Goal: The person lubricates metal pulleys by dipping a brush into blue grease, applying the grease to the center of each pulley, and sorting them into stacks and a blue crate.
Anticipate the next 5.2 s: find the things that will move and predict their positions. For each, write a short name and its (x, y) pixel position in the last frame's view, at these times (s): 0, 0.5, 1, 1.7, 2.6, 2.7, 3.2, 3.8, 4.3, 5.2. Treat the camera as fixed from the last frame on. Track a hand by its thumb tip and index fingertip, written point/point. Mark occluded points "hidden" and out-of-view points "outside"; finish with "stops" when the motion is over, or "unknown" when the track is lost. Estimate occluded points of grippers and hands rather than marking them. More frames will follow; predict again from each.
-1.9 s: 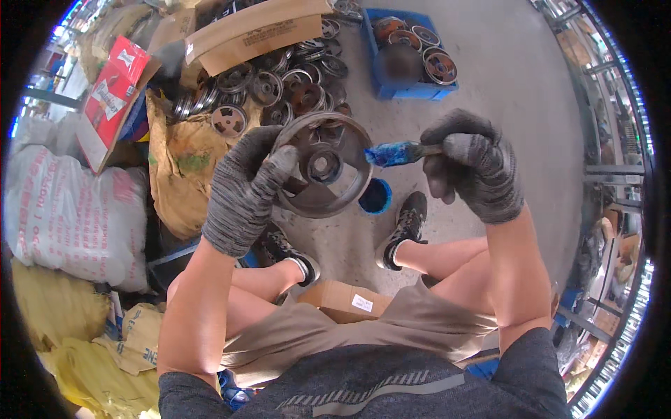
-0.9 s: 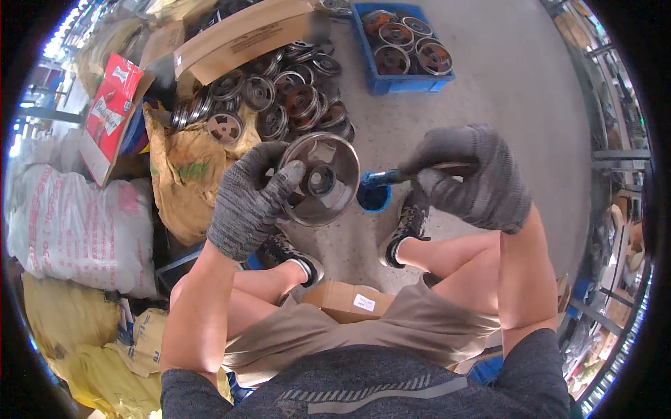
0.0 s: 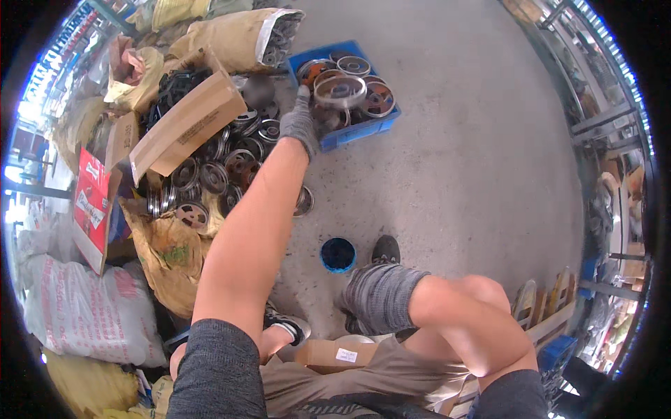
grease brush with blue bristles: hidden hidden hidden (243, 268) (247, 263) (248, 266) (253, 260) (248, 302) (255, 297) (268, 297)
dark steel pulley: (340, 91) (319, 87) stops
gray steel pulley: (233, 200) (233, 200) (244, 202) (194, 309) (206, 293) (208, 294) (218, 303) (211, 318) (222, 321) (232, 298)
left hand: (306, 97)/(319, 108) (267, 241)/(262, 243) (247, 221)/(243, 226) (209, 282)/(204, 256) (249, 282)/(224, 264) (251, 283)/(227, 265) (235, 285)/(229, 261) (210, 292)/(221, 262) (228, 292)/(230, 268) (237, 287)/(223, 262)
right hand: (365, 320)/(360, 312) (368, 314)/(364, 303) (338, 306)/(333, 292) (263, 261)/(258, 254) (257, 250)/(257, 251) (258, 255)/(258, 256) (267, 260)/(260, 251) (271, 303)/(252, 296) (289, 310)/(258, 309) (286, 305)/(273, 296)

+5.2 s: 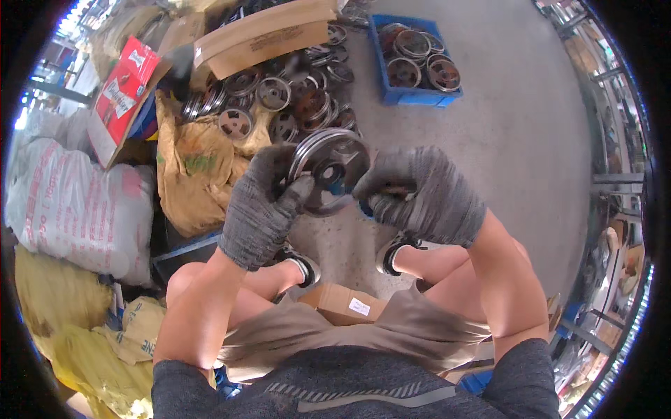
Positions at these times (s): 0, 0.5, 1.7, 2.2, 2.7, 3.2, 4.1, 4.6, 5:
grease brush with blue bristles: (354, 190) hidden hidden hidden hidden (383, 194) (375, 184) (344, 148) (339, 150)
gray steel pulley: (328, 172) (313, 181) (468, 56) stops
brownish steel pulley: (235, 123) (235, 123) (235, 123) (258, 115) (219, 139) (222, 199) (217, 157) (255, 160) (277, 160)
left hand: (304, 181)/(293, 152) (318, 162)/(314, 159) (274, 175)/(274, 177) (248, 135)/(233, 125) (215, 158)/(213, 148) (222, 187)/(227, 153) (217, 157)/(216, 135) (278, 171)/(268, 140) (282, 175)/(279, 136)
right hand: (374, 202)/(361, 190) (407, 235)/(401, 231) (396, 249)/(392, 243) (398, 229)/(382, 222) (397, 227)/(380, 219) (393, 200)/(388, 194) (378, 184)/(377, 179) (382, 145)/(366, 139) (364, 150)/(351, 142)

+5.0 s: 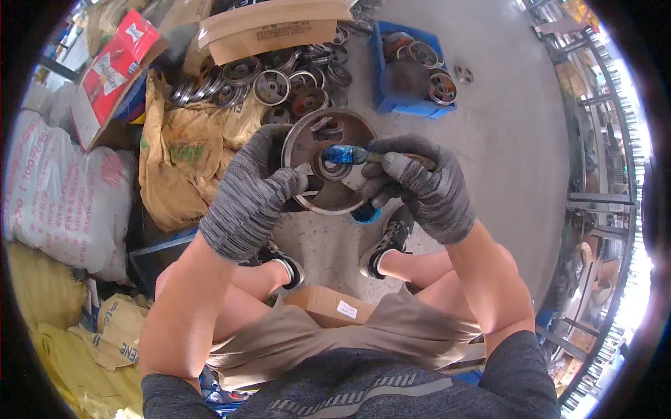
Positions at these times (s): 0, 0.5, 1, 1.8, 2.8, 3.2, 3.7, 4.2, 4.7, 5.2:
grease brush with blue bristles: (362, 156) (354, 177) (356, 201) (406, 199) hidden hidden hidden hidden hidden hidden
brownish steel pulley: (331, 161) (324, 177) (334, 192) (323, 170) (360, 92) (360, 92) (360, 92) (352, 92) (394, 19) (393, 33)
left hand: (311, 175)/(300, 134) (303, 177)/(301, 149) (307, 198)/(312, 157) (310, 167)/(301, 151) (349, 120)/(344, 114) (335, 114)/(328, 103) (343, 96)/(332, 86) (347, 87)/(335, 77) (375, 2)/(368, 18) (338, 112)/(338, 108)
right hand: (390, 159)/(372, 150) (390, 201)/(370, 180) (379, 194)/(367, 190) (421, 206)/(411, 194) (408, 253)/(403, 246) (433, 272)/(426, 265) (450, 254)/(443, 250) (459, 233)/(451, 229) (471, 225)/(464, 222) (462, 225)/(454, 222)

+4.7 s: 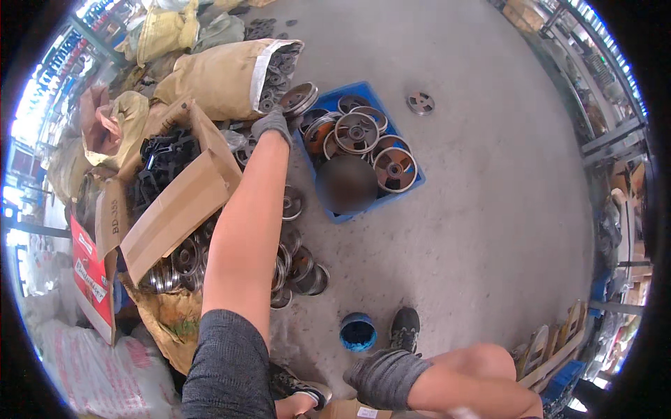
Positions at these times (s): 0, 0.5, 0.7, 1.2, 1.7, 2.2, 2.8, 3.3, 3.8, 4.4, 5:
grease brush with blue bristles: hidden hidden hidden hidden hidden outside (297, 409) (300, 410) (304, 409) (306, 410) outside
brownish steel pulley: (298, 100) (309, 112) stops
rusty red pulley: (256, 264) (256, 264) (256, 264) (257, 264) (248, 321) (236, 409) outside (272, 417) (280, 418) outside outside
left hand: (263, 96)/(272, 113) (290, 252)/(290, 243) (275, 259)/(272, 248) (277, 274)/(268, 261) (229, 328)/(234, 313) (229, 396)/(207, 379) (279, 411)/(248, 397) (289, 411)/(256, 396) (301, 413)/(275, 401) outside/(268, 392) outside/(262, 397)
right hand: (433, 398)/(429, 389) (419, 405)/(414, 396) (411, 415)/(407, 406) outside/(388, 412) (361, 411)/(354, 402) outside (319, 413)/(310, 400) (315, 413)/(313, 399) (320, 413)/(316, 401) (317, 416)/(316, 404) outside

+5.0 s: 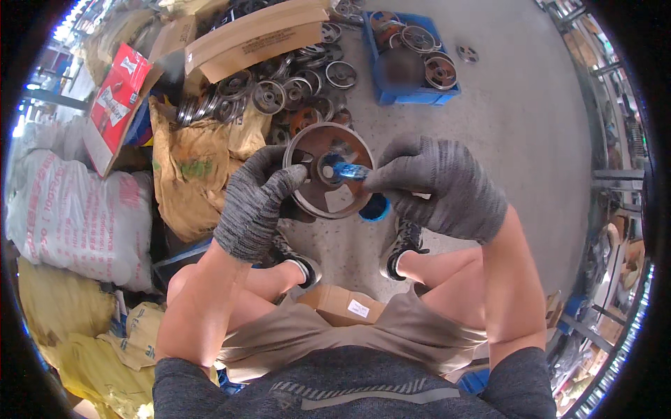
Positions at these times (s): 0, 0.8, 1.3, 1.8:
grease brush with blue bristles: (362, 173) (394, 162) (360, 165) (408, 141)
rusty red pulley: (329, 170) (325, 147) (338, 152) (327, 181)
left hand: (304, 169)/(305, 158) (303, 175)/(290, 147) (311, 175)/(305, 149) (314, 180)/(311, 175)
right hand: (390, 194)/(372, 183) (421, 173)/(408, 164) (382, 190)/(370, 166) (423, 164)/(417, 146)

